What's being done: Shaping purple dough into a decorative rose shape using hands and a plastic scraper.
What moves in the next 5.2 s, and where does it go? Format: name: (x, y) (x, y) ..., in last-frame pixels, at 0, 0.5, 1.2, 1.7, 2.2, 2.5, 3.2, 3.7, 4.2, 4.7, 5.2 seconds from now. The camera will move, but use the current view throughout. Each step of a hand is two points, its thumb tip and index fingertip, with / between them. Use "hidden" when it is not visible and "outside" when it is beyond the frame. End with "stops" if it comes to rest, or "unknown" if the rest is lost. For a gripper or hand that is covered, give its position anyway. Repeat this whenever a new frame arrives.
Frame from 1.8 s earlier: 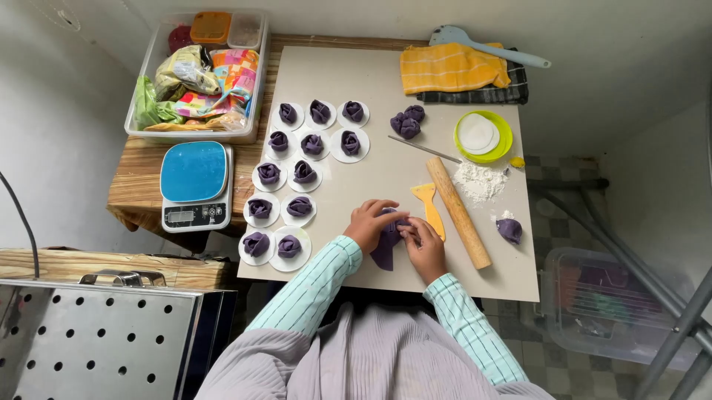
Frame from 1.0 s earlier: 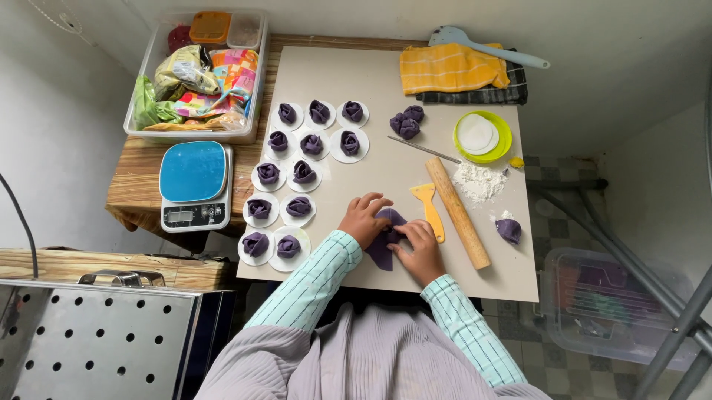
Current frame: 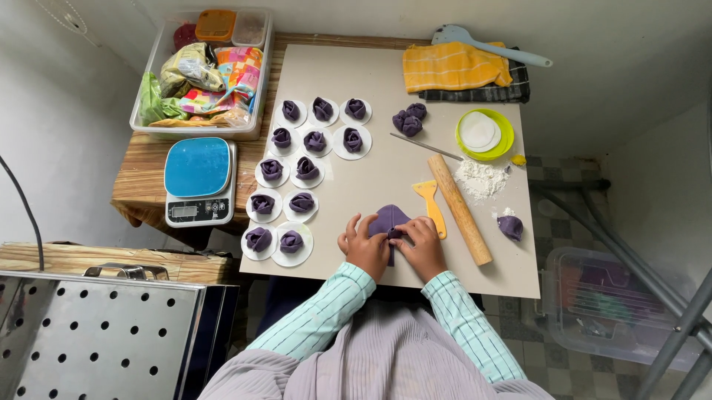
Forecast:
left hand: (385, 241)/(384, 238) (398, 272)/(390, 243) (406, 280)/(395, 246) (388, 273)/(388, 243) (383, 269)/(388, 239) (383, 268)/(388, 236) (388, 270)/(390, 241) (393, 267)/(390, 238) (375, 231)/(379, 216) (394, 218)/(405, 209) (391, 216)/(402, 205)
right hand: (391, 240)/(397, 230) (394, 234)/(394, 228) (398, 233)/(397, 229) (391, 243)/(397, 229) (392, 241)/(395, 229) (394, 237)/(395, 228) (421, 223)/(421, 216) (423, 225)/(423, 221) (414, 232)/(419, 224) (410, 229)/(417, 219) (409, 228)/(414, 219)

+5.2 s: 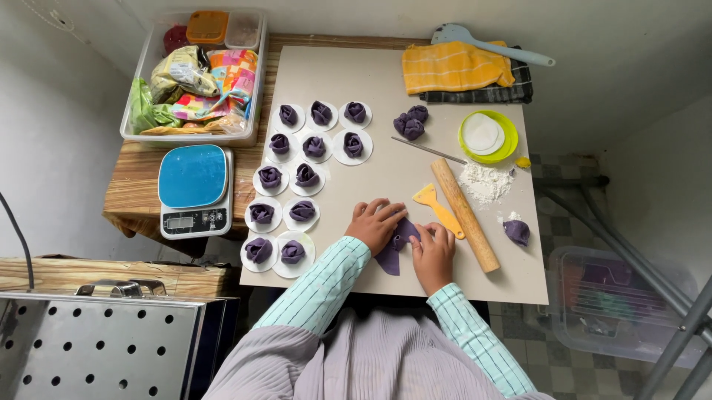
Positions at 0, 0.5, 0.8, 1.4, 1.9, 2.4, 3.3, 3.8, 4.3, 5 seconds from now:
yellow plastic scraper: (437, 208) (429, 206) (429, 204) (429, 204) (429, 204) (427, 214) (444, 250) (438, 247) (434, 247) (447, 254)
left hand: (393, 224)/(404, 212) (391, 223)/(398, 208) (389, 220)/(392, 208) (377, 214)/(382, 196) (378, 215)/(384, 198) (389, 223)/(399, 212) stops
right hand: (413, 236)/(417, 227) (434, 229)/(440, 216) (413, 227)/(413, 219) (393, 220)/(396, 214) (405, 217)/(410, 212) (434, 225)/(439, 212) (447, 257)/(444, 246) (440, 253)/(437, 241) (438, 258)/(446, 236) (457, 267)/(452, 254)

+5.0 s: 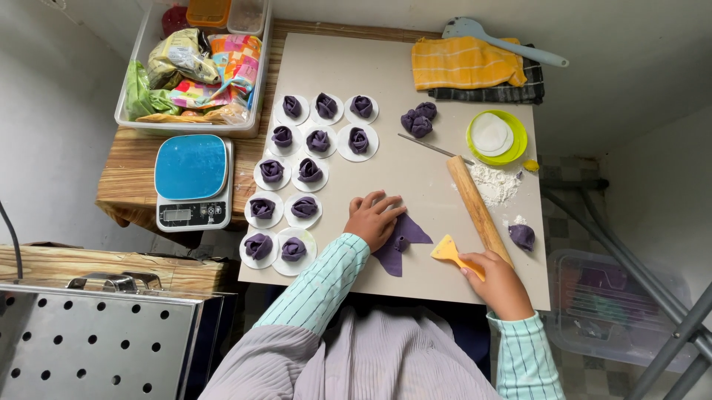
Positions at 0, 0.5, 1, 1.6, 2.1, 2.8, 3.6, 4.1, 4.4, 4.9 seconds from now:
yellow plastic scraper: (456, 258) (449, 258) (441, 246) (436, 241) (434, 236) (430, 221) (434, 217) (461, 243) (465, 253) (471, 270)
right hand: (465, 270)/(460, 257) (457, 271)/(453, 260) (450, 260)/(445, 251) (444, 252)/(441, 240) (442, 246)/(437, 235) (444, 224)/(436, 220) (448, 221)/(438, 215) (469, 245)/(466, 236) (417, 235)/(420, 219) (413, 238)/(418, 237)

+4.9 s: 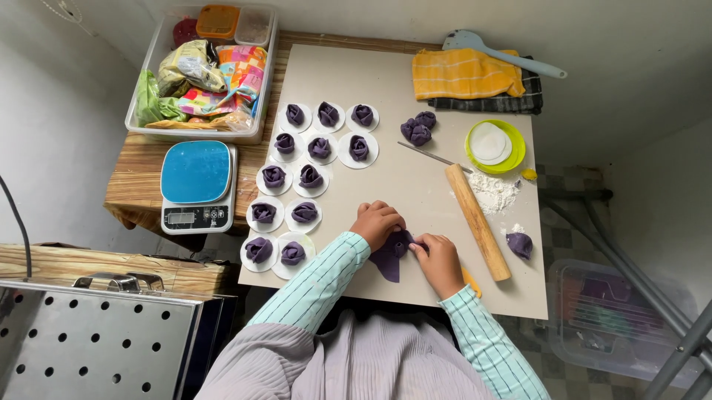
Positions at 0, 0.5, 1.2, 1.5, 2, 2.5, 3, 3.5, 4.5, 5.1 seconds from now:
left hand: (401, 229)/(400, 227) (411, 226)/(409, 225) (417, 225)/(414, 224) (418, 225)/(415, 223) (407, 211)/(408, 202) (399, 211)/(405, 195) (377, 251)/(374, 225) (377, 250)/(376, 223) (372, 247)/(373, 224) (362, 258)/(362, 234)
right hand: (410, 245)/(415, 244) (418, 251)/(420, 249) (424, 254)/(426, 246) (423, 256)/(424, 253) (427, 263)/(427, 258) (411, 256)/(411, 236) (405, 245)/(405, 224) (396, 239)/(399, 226) (395, 275)/(402, 270) (389, 282)/(394, 270)

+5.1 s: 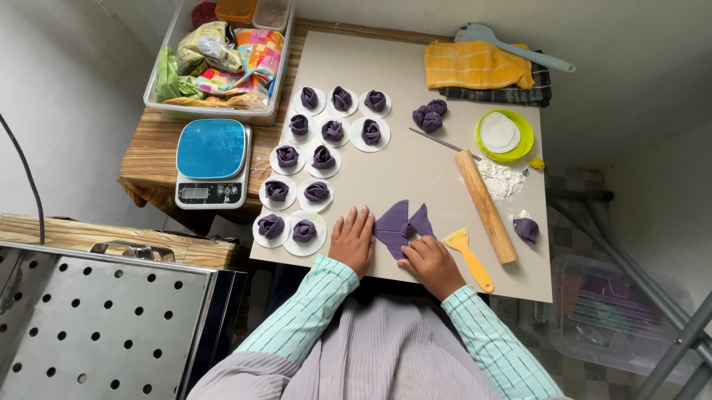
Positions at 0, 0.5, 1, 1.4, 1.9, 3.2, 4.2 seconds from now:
left hand: (372, 238)/(373, 215) (373, 239)/(373, 215) (379, 249)/(382, 224) (392, 246)/(391, 240) (389, 243)/(390, 235) (390, 232)/(387, 234) (393, 248)/(391, 251)
right hand: (399, 260)/(404, 249) (397, 261)/(404, 253) (403, 252)/(408, 250) (404, 251)/(410, 245) (410, 248)/(411, 245) (417, 248)/(418, 246) (425, 257)/(423, 254)

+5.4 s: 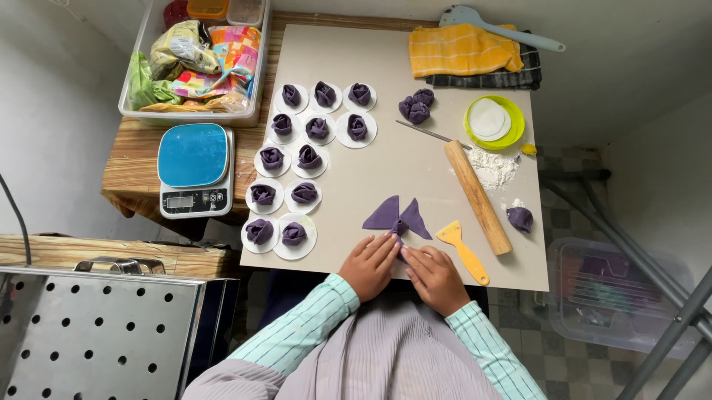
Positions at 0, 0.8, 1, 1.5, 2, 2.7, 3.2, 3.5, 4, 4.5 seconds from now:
thin metal stick: (433, 134) (433, 134) (433, 134) (433, 134) (433, 134) (425, 129) (434, 133) (546, 168) (543, 207) (558, 220)
left hand: (393, 265)/(400, 245) (373, 278)/(376, 255) (372, 277)/(374, 256) (379, 273)/(381, 252) (362, 243)/(362, 221) (370, 240)/(359, 209) (369, 240)/(359, 210) (368, 238)/(357, 211) stops
right hand: (406, 270)/(403, 252) (416, 281)/(410, 265) (439, 280)/(441, 261) (442, 258)/(460, 234) (431, 168)/(433, 158) (423, 125)/(420, 128) (430, 131)/(426, 131) (546, 165)/(544, 165) (542, 202)/(539, 205) (569, 221)/(568, 221)

